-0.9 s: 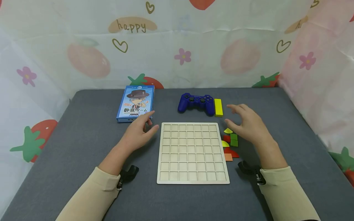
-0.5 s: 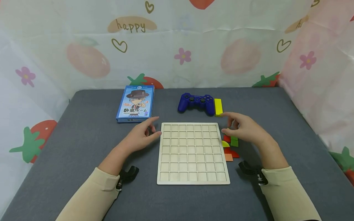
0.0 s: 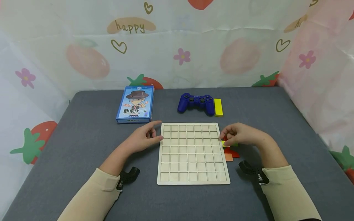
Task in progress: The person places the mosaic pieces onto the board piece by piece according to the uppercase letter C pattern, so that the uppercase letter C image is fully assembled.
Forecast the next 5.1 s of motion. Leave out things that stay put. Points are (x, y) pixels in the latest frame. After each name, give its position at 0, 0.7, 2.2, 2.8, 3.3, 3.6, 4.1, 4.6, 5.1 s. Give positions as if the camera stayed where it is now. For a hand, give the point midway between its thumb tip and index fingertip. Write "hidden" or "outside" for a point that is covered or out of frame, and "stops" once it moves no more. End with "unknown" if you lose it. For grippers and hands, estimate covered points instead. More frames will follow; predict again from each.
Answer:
yellow quarter-circle mosaic piece: (223, 144) (224, 142) (226, 126) (220, 119) (208, 121) (201, 127) (199, 134) stops
right hand: (217, 140) (219, 141) (220, 127) (214, 120) (202, 122) (196, 127) (194, 133) stops

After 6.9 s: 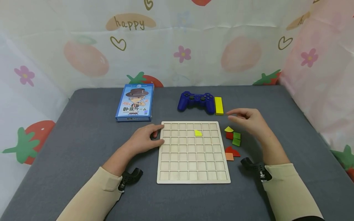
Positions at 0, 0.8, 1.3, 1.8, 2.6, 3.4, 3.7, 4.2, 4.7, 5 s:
red square mosaic piece: (229, 136) (229, 136) (229, 136) (229, 136) (230, 117) (213, 115) (205, 118) (194, 131) (191, 132) (191, 133)
right hand: (223, 115) (226, 130) (224, 135) (223, 135) (224, 119) (209, 117) (202, 120) (192, 130) (189, 131) (188, 132)

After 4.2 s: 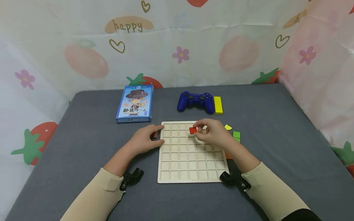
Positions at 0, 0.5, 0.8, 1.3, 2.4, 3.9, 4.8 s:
right hand: (191, 130) (188, 131) (188, 131) (188, 130) (214, 112) (218, 125) (218, 124)

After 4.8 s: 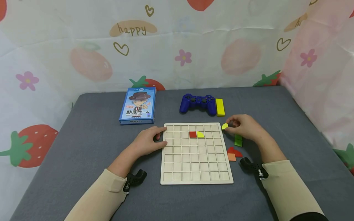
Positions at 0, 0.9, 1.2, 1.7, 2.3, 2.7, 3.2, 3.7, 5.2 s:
yellow quarter-circle mosaic piece: (225, 126) (214, 114) (206, 118) (188, 130) (184, 135) stops
right hand: (220, 126) (212, 115) (204, 119) (187, 130) (183, 134) (184, 133) (184, 133) (192, 123) (234, 135)

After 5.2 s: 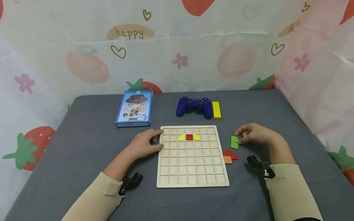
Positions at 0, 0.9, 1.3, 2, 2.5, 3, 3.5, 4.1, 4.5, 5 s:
green square mosaic piece: (235, 139) (233, 131) (230, 121) (217, 119) (202, 125) (188, 133) (182, 142) stops
right hand: (230, 137) (230, 130) (227, 122) (216, 120) (203, 126) (190, 133) (184, 140) (182, 142) (183, 141) (186, 134)

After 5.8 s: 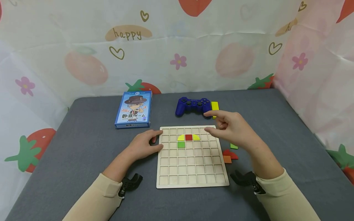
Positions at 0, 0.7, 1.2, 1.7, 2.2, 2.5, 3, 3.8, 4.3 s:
green square mosaic piece: (234, 146) (234, 146) (234, 146) (234, 146) (233, 144) (233, 138) (232, 128) (217, 120) (207, 125)
right hand: (201, 122) (222, 121) (229, 133) (230, 142) (230, 142) (230, 138) (229, 128) (216, 121) (206, 126)

